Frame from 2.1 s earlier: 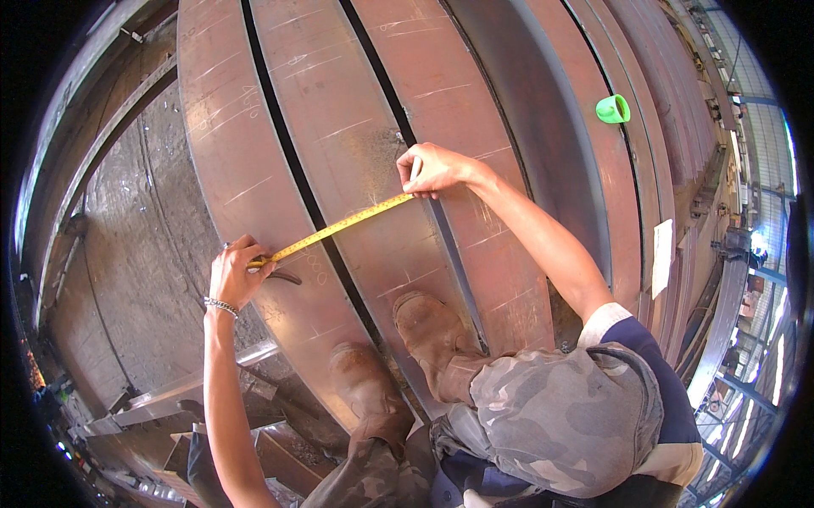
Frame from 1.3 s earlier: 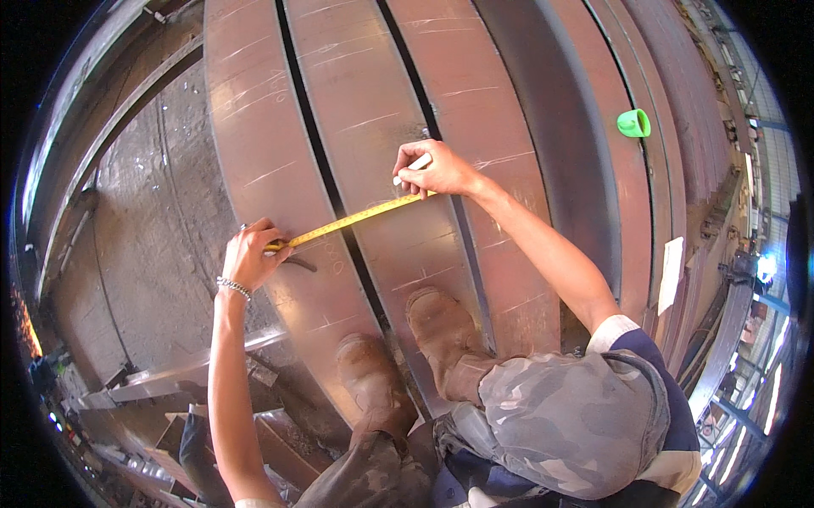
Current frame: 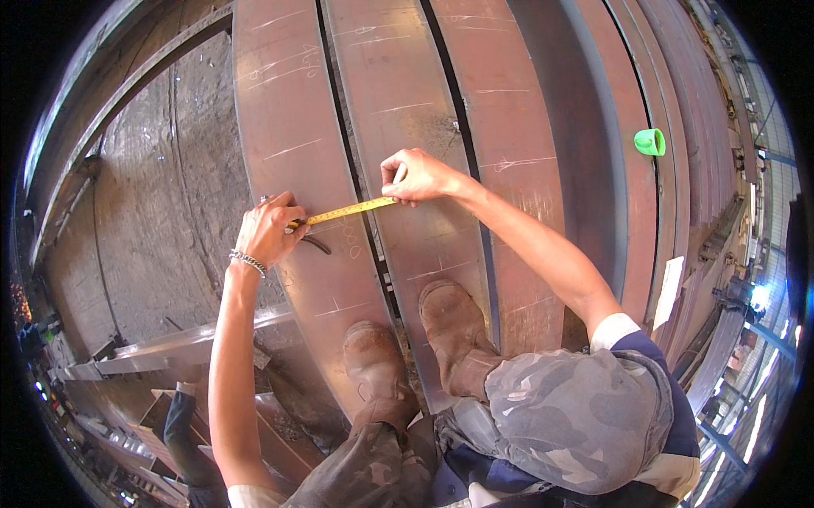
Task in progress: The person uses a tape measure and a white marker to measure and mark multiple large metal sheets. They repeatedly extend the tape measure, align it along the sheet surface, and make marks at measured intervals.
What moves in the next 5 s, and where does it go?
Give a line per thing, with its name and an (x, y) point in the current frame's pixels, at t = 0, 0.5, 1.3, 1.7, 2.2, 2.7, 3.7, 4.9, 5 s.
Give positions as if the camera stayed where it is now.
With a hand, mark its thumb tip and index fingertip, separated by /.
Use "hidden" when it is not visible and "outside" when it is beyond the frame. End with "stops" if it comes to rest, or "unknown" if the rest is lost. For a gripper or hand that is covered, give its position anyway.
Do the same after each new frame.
yellow tape measure: (337, 213) (356, 207) (414, 197) (443, 215) (454, 186) (474, 175) (469, 188) (469, 177) (470, 177)
white marker stick: (399, 174) (419, 152) (575, 282) (569, 284) (563, 277) (560, 284) (581, 227) (580, 206) (578, 192)
left hand: (302, 227)/(298, 220) (303, 227)/(299, 218) (340, 216)/(336, 209) (374, 232)/(370, 222) (380, 193)/(376, 182) (396, 188)/(392, 176) (404, 209)/(399, 200) (401, 197)/(399, 189) (401, 197)/(398, 189)
right hand: (386, 191)/(395, 192) (404, 147)/(411, 146) (567, 269)/(573, 272) (554, 277)/(567, 278) (550, 274)/(563, 277) (548, 279)/(560, 280) (574, 216)/(571, 212) (570, 196)/(564, 198) (567, 182)/(561, 185)

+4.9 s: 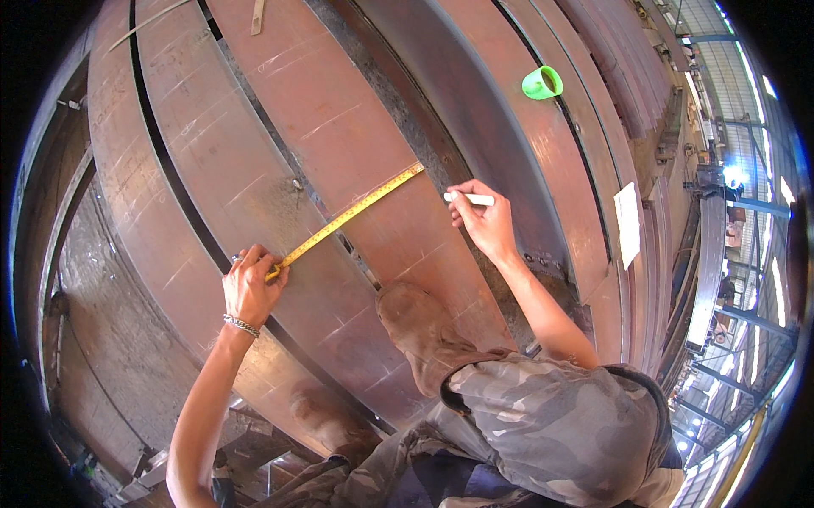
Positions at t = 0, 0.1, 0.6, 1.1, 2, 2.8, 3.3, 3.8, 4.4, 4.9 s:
white marker stick: (469, 198) (459, 186) (456, 167) (458, 168) (457, 169) (456, 170) (431, 168) (432, 169) (396, 160) (399, 161)
right hand: (453, 193)/(448, 197) (441, 182)/(437, 186) (437, 163)/(433, 167) (438, 164)/(435, 168) (438, 166)/(435, 170) (437, 166)/(433, 171) (412, 169)/(409, 174) (413, 171)/(409, 175) (380, 167)/(385, 174) (383, 167)/(387, 174)

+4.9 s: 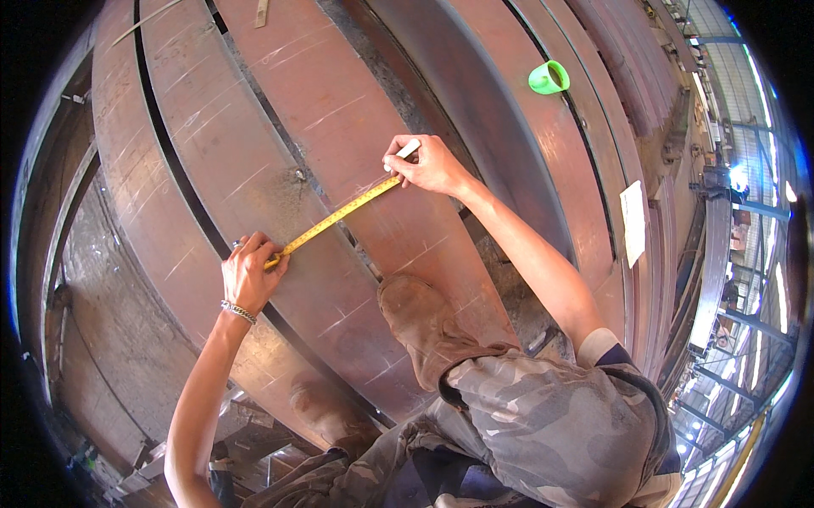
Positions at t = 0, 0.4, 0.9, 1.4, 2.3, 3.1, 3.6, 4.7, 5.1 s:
white marker stick: (403, 152) (404, 152) (398, 158) (385, 157) (396, 135) (432, 121) (434, 125) (408, 137) (419, 109)
right hand: (386, 159)/(391, 166) (387, 158)/(391, 166) (382, 169)/(389, 175) (378, 174)/(387, 176) (379, 142)/(386, 141) (412, 125)/(415, 130) (414, 131)/(416, 135) (402, 154)/(412, 156) (402, 119)/(406, 120)

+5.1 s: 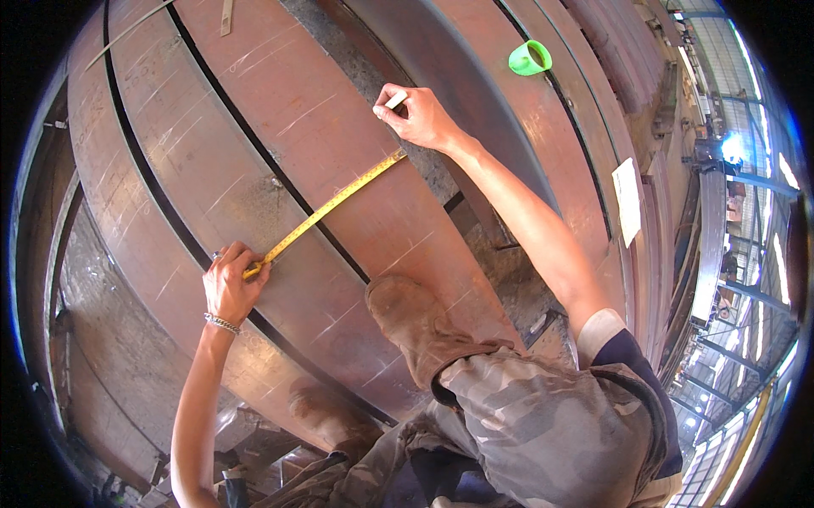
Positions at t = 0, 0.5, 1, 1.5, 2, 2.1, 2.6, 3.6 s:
yellow tape measure: (320, 213) (308, 224) (308, 225) (307, 225) (306, 226) (307, 226) (316, 204) (275, 147)
white marker stick: (393, 102) (347, 144) (330, 171) (327, 173) (331, 147) (338, 148) (386, 111) (406, 98)
left hand: (264, 266)/(257, 262) (265, 266)/(258, 260) (266, 265)/(261, 262) (267, 264)/(261, 262) (266, 263)/(260, 262) (266, 263)/(260, 262) (259, 254)/(253, 249) (218, 203)/(212, 201)
right hand: (376, 113)/(381, 113) (336, 158)/(341, 162) (326, 190)/(335, 189) (327, 192)/(334, 190) (318, 160)/(323, 158) (325, 165)/(329, 164) (366, 117)/(364, 123) (387, 105)/(387, 109)

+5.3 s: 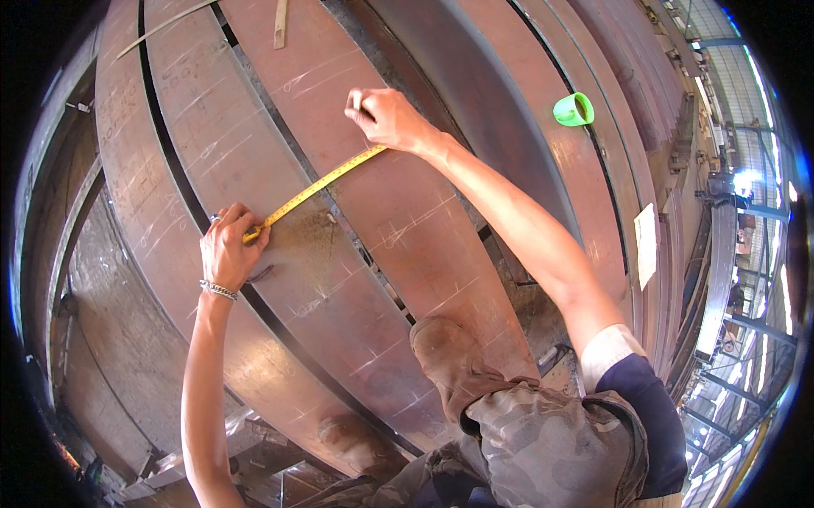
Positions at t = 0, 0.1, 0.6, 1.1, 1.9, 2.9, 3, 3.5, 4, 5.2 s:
yellow tape measure: (315, 187) (317, 185) (318, 179) (269, 214) (250, 247) (237, 260) (237, 260) (236, 261) (242, 255) (161, 353)
white marker stick: (357, 100) (365, 94) (386, 81) (383, 77) (350, 113) (275, 185) (274, 185) (269, 189) (280, 160) (507, 25)
left hand: (264, 229)/(257, 225) (264, 228)/(257, 224) (262, 226)/(256, 222) (209, 270)/(202, 266) (197, 301)/(192, 295) (199, 301)/(194, 295) (199, 301)/(194, 294) (199, 301)/(194, 295) (199, 301)/(194, 294) (173, 441)/(163, 442)
right hand: (351, 119)/(364, 120) (351, 104)/(359, 105) (366, 85)/(369, 92) (359, 83)/(358, 93) (329, 118)/(333, 129) (269, 203)/(284, 203) (269, 203)/(283, 203) (270, 208)/(280, 205) (266, 170)/(274, 171) (494, 19)/(483, 26)

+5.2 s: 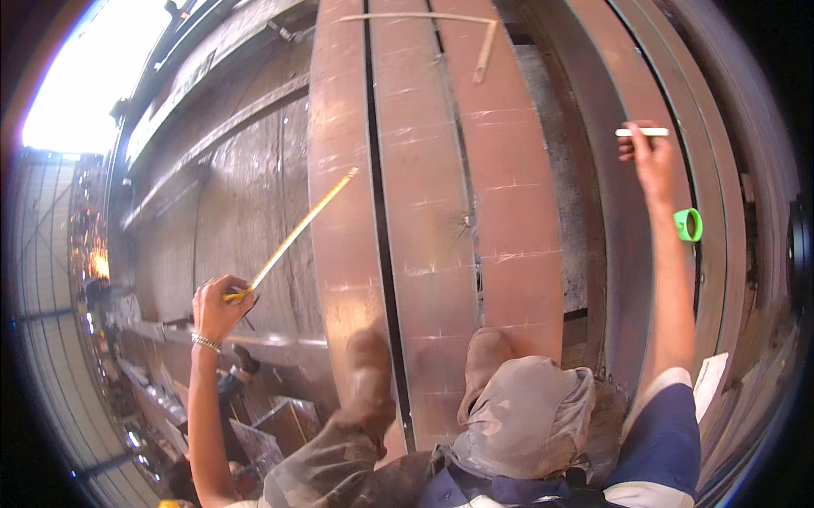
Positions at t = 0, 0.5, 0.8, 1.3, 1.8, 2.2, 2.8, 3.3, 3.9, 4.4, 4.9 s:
yellow tape measure: (293, 236) (331, 262) (324, 254) (336, 241) (340, 240) (339, 240) (337, 238) (336, 238) (325, 240) stops
white marker stick: (642, 132) (674, 130) (639, 116) (540, 61) (362, 84) (361, 111) (360, 153) (362, 196) (358, 207) stops
left hand: (251, 291)/(242, 287) (281, 288)/(282, 277) (274, 271)/(276, 261) (289, 257)/(289, 248) (294, 251)/(297, 243) stops
right hand: (633, 124)/(626, 127) (660, 123)/(655, 125) (619, 110)/(619, 118) (515, 70)/(528, 78) (350, 98)/(364, 95) (348, 122)/(362, 123) (349, 159)/(356, 166) (351, 201)/(356, 208) (349, 219)/(356, 224) (350, 220)/(357, 224) (347, 218)/(353, 219)

